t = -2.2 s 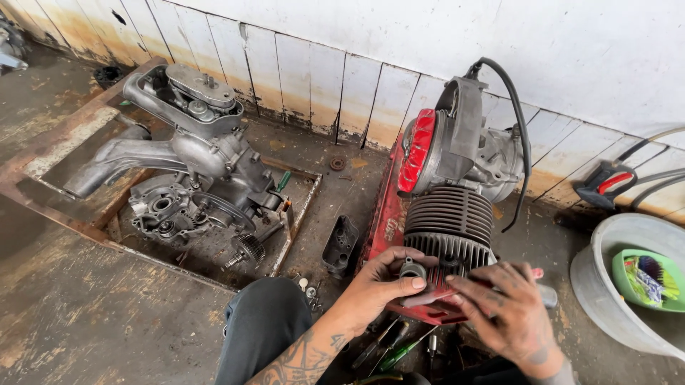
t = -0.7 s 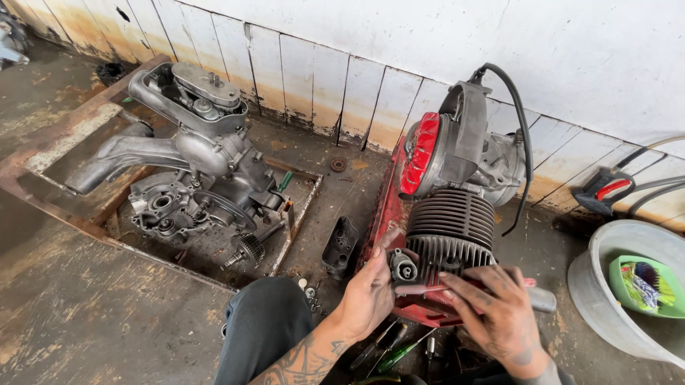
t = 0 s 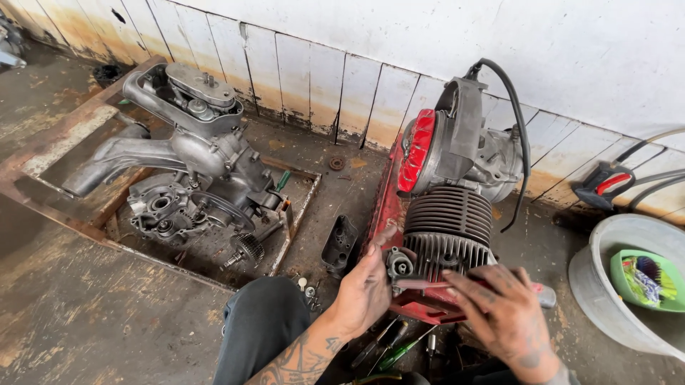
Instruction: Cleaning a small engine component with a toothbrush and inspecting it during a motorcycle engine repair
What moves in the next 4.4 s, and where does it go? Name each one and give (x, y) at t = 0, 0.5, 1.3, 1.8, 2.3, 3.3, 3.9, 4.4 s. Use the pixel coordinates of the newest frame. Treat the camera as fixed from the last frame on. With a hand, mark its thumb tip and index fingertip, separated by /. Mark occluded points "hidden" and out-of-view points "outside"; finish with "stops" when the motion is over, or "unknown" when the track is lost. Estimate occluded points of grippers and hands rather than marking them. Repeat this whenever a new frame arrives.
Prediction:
small gray metal engine component: (399, 265) (391, 262) (394, 267) (393, 268) (395, 270) (410, 291) stops
pink toothbrush: (466, 286) (495, 279) (465, 288) (464, 289) (468, 286) (474, 281) (468, 286) (479, 281)
left hand: (374, 246)/(403, 226) (364, 242)/(395, 221) (388, 299)/(402, 235) (387, 298)/(401, 231) (387, 302)/(402, 236) (408, 307)/(410, 258) (404, 297)/(422, 274) (403, 301)/(416, 268)
right hand: (455, 293)/(448, 273) (477, 282)/(474, 262) (453, 291)/(452, 270) (453, 290)/(452, 270) (456, 290)/(454, 269) stops

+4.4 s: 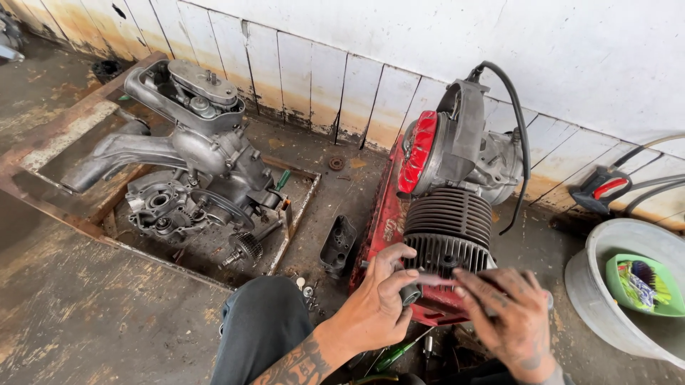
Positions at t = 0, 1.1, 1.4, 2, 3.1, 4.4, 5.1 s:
small gray metal engine component: (410, 291) (408, 292) (408, 291) (407, 293) (393, 279) (402, 286) (401, 280)
pink toothbrush: (479, 286) (479, 290) (480, 287) (479, 284) (468, 293) (470, 300) (462, 303)
left hand: (403, 304)/(417, 272) (401, 302)/(416, 273) (403, 303)/(414, 271) (402, 302)/(413, 274) (388, 299)/(368, 245) (401, 306)/(385, 251) (399, 301)/(384, 245)

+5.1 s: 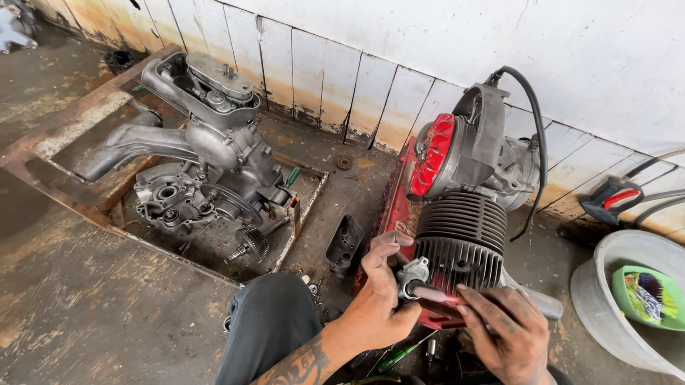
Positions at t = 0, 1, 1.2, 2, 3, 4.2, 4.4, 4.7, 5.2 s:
small gray metal engine component: (412, 279) (435, 307) (440, 305) (455, 289) (460, 295) (446, 279) (446, 278) (431, 267) (427, 267)
pink toothbrush: (471, 305) (467, 295) (470, 293) (472, 294) (474, 300) (468, 300) (468, 300) (469, 298) (478, 292)
left hand: (408, 300)/(396, 244) (429, 322)/(431, 262) (434, 323)/(443, 277) (405, 288)/(419, 248) (405, 289)/(422, 249) (438, 291)/(446, 261) (436, 285)/(449, 259) (414, 265)/(434, 248) (413, 260)/(431, 250)
right hand: (463, 304)/(466, 283) (457, 299)/(449, 291) (464, 299)/(455, 290) (476, 289)/(458, 286) (477, 296)/(458, 295) (467, 298)/(451, 295) (468, 299)/(449, 288) (478, 298)/(457, 287) (472, 298)/(472, 275)

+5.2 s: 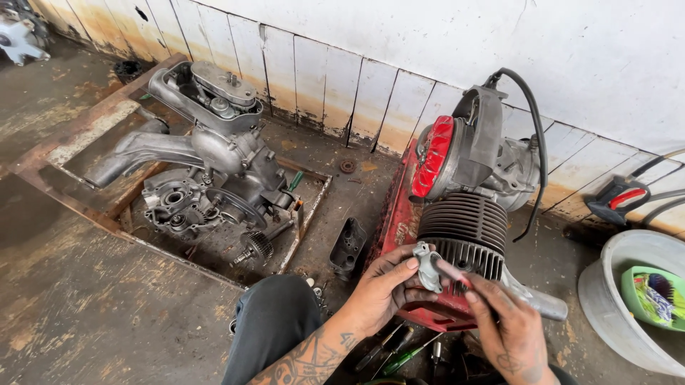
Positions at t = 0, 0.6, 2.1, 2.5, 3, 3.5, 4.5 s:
small gray metal engine component: (427, 267) (425, 269) (424, 282) (425, 283) (421, 279) (422, 280) (430, 282)
pink toothbrush: (478, 292) (492, 287) (481, 295) (489, 291) (488, 294) (489, 295) (501, 287)
left hand: (413, 261)/(431, 251) (409, 259)/(431, 256) (409, 272)/(434, 260) (413, 273)/(436, 265) (412, 269)/(433, 260) (412, 273)/(428, 261) (438, 298)/(438, 273)

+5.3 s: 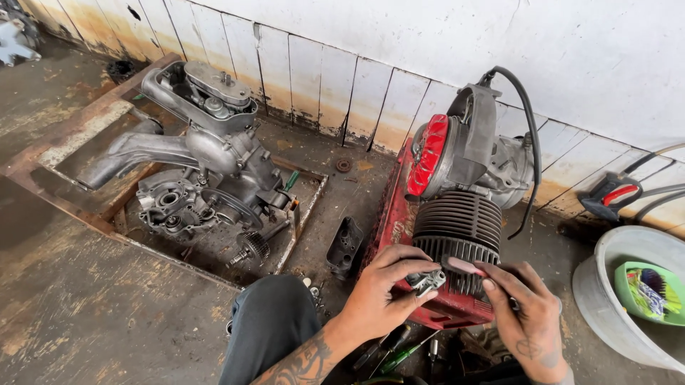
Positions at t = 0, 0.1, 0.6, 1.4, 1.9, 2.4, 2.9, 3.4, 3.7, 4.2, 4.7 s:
pink toothbrush: (498, 278) (490, 293) (498, 292) (489, 294) (496, 287) (502, 280) (492, 280) (500, 281) stops
left hand: (431, 297)/(434, 270) (432, 296)/(435, 271) (431, 296)/(436, 272) (429, 293)/(432, 271) (432, 296)/(436, 267) (431, 291)/(434, 263) (424, 280)/(431, 258) (421, 280)/(434, 261) (421, 278)/(434, 263) (413, 271)/(426, 259) (408, 265)/(420, 253)
right hand: (483, 287)/(478, 266) (479, 292)/(471, 271) (481, 295)/(474, 274) (475, 297)/(466, 278) (482, 294)/(474, 272) (486, 288)/(480, 266) (478, 287)/(474, 265) (485, 288)/(482, 266) (480, 289)/(477, 268) stops

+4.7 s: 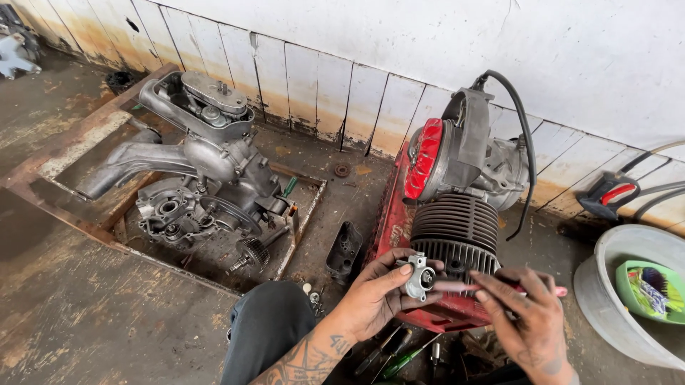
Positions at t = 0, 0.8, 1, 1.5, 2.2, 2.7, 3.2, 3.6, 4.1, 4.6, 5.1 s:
small gray metal engine component: (418, 278) (411, 270) (408, 265) (419, 279) (417, 278) (420, 284) (422, 296) (421, 294) (424, 291) stops
pink toothbrush: (497, 289) (481, 291) (477, 293) (475, 300) (486, 291) (493, 283) (483, 293) (494, 281) (495, 284) stops
left hand: (405, 269)/(417, 257) (406, 275)/(406, 257) (406, 271)/(402, 254) (407, 273)/(416, 264) (404, 268)/(416, 260) (408, 273)/(419, 263) (412, 283)/(422, 272) (411, 284)/(419, 272) (416, 294)/(418, 268) (426, 303)/(424, 275) (430, 307)/(426, 276)
right hand: (478, 297)/(474, 275) (471, 298)/(463, 280) (467, 300)/(462, 282) (465, 299)/(464, 282) (468, 299)/(465, 278) (474, 291)/(472, 270) (470, 296)/(465, 274) (476, 288)/(470, 267) (477, 293)/(472, 272) stops

